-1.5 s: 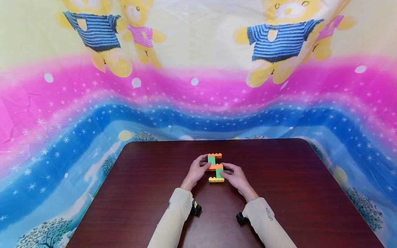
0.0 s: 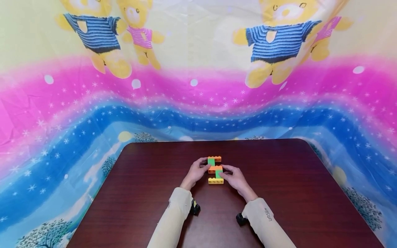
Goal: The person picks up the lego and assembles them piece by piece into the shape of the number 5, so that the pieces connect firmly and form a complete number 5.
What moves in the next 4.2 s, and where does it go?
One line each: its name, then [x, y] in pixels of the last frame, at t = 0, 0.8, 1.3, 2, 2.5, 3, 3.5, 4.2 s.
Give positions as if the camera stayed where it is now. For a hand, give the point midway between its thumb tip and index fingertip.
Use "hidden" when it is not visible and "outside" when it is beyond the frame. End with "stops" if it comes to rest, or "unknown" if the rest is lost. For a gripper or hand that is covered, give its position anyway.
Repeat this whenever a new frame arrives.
left hand: [212, 162] [212, 162] [212, 162] [212, 162] [211, 162] [210, 162] [199, 156] [179, 139]
right hand: [222, 170] [222, 170] [222, 170] [222, 170] [223, 170] [223, 169] [235, 167] [252, 144]

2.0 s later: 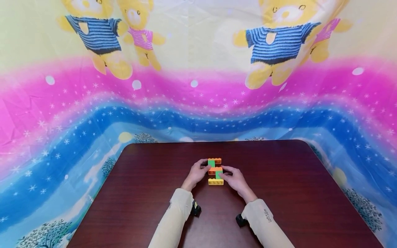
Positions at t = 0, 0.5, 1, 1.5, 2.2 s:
left hand: [212, 163] [211, 163] [210, 163] [199, 157] [179, 140]
right hand: [222, 171] [222, 171] [223, 170] [235, 167] [252, 145]

